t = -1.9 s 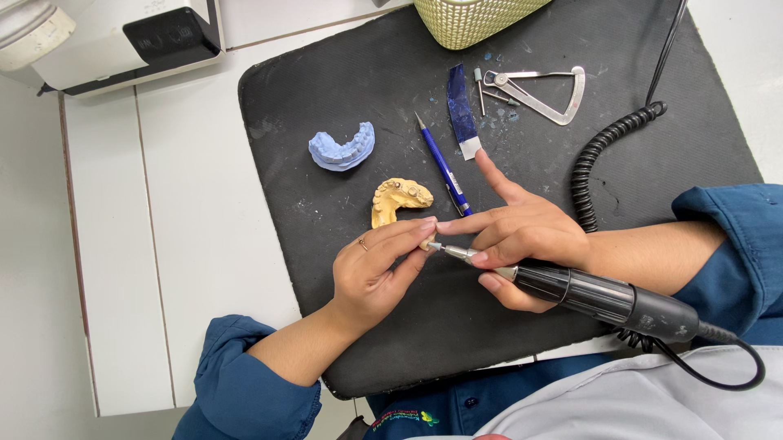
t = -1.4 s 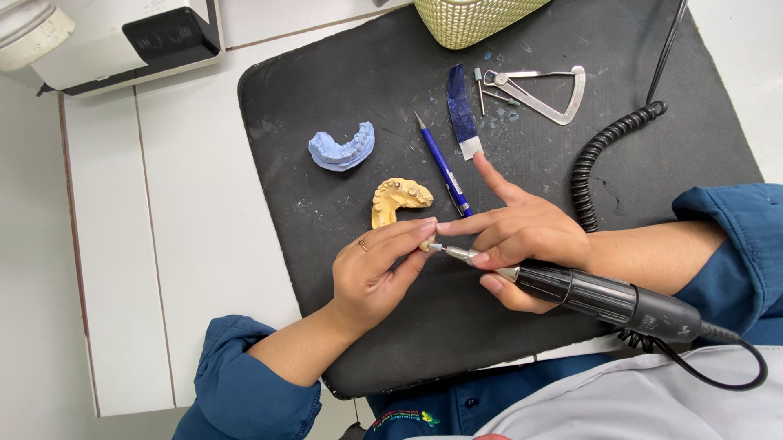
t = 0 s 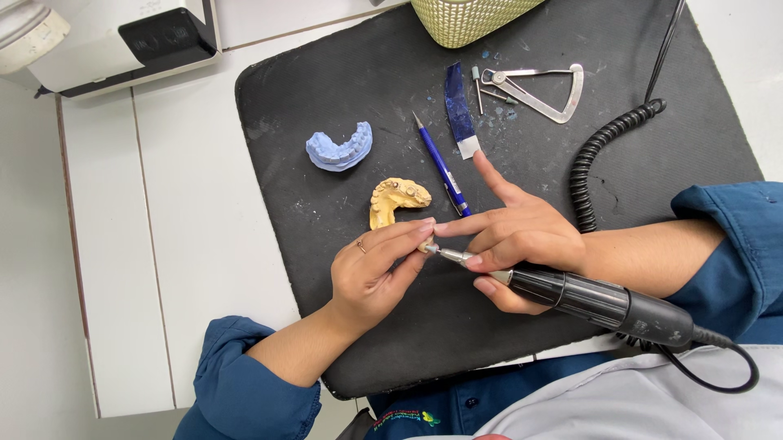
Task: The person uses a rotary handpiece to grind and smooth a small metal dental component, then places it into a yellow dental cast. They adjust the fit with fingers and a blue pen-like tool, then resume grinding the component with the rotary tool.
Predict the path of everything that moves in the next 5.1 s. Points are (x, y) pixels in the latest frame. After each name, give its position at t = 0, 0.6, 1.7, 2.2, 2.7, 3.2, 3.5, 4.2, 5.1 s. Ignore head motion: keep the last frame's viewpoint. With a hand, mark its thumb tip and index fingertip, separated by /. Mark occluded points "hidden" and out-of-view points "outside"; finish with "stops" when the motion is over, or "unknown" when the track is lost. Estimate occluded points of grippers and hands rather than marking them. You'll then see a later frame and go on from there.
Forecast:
black rotary handpiece: (574, 293) (576, 292) (592, 206) (592, 205) (578, 256) (573, 305) stops
left hand: (430, 248)/(427, 229) (429, 249)/(426, 229) (425, 237)/(425, 221) (425, 238)/(421, 235) (433, 257)/(419, 244) stops
right hand: (478, 270)/(479, 262) (483, 269)/(482, 262) (508, 188)/(509, 177) (510, 186)/(510, 175) (506, 248)/(505, 223) (487, 288)/(487, 279) (480, 285)/(481, 276) (478, 287)/(483, 277) (484, 290)/(487, 278)

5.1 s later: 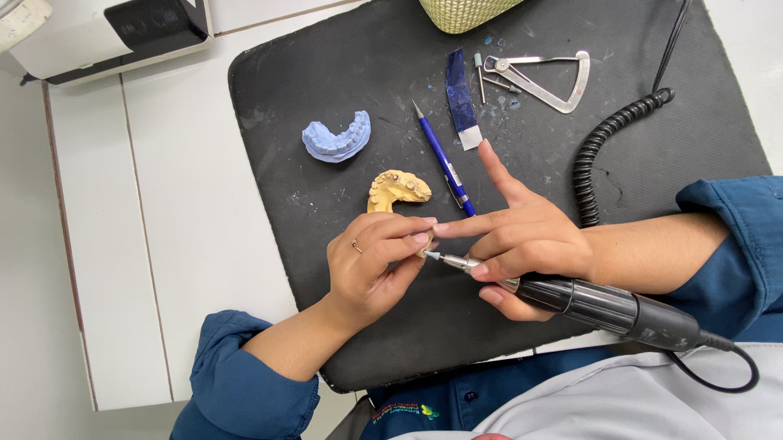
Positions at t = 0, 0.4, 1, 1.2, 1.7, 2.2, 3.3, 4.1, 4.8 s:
black rotary handpiece: (576, 299) (575, 300) (573, 299) (579, 295) (582, 208) (583, 202) (587, 192) stops
small metal dental component: (427, 244) (427, 243) (428, 242) (426, 240) (365, 183) (385, 189) (399, 186) (385, 186) hidden
left hand: (433, 245)/(421, 239) (432, 244)/(420, 237) (432, 246)/(420, 237) (431, 241)/(418, 234) (365, 190)/(357, 175) (400, 206)/(386, 172) (389, 192)/(390, 172) (377, 190)/(373, 182) unknown
right hand: (483, 284)/(487, 272) (481, 283)/(486, 272) (480, 285)/(484, 273) (488, 278)/(490, 266) (500, 187)/(503, 176) (502, 180)/(502, 170) (507, 169)/(507, 164) stops

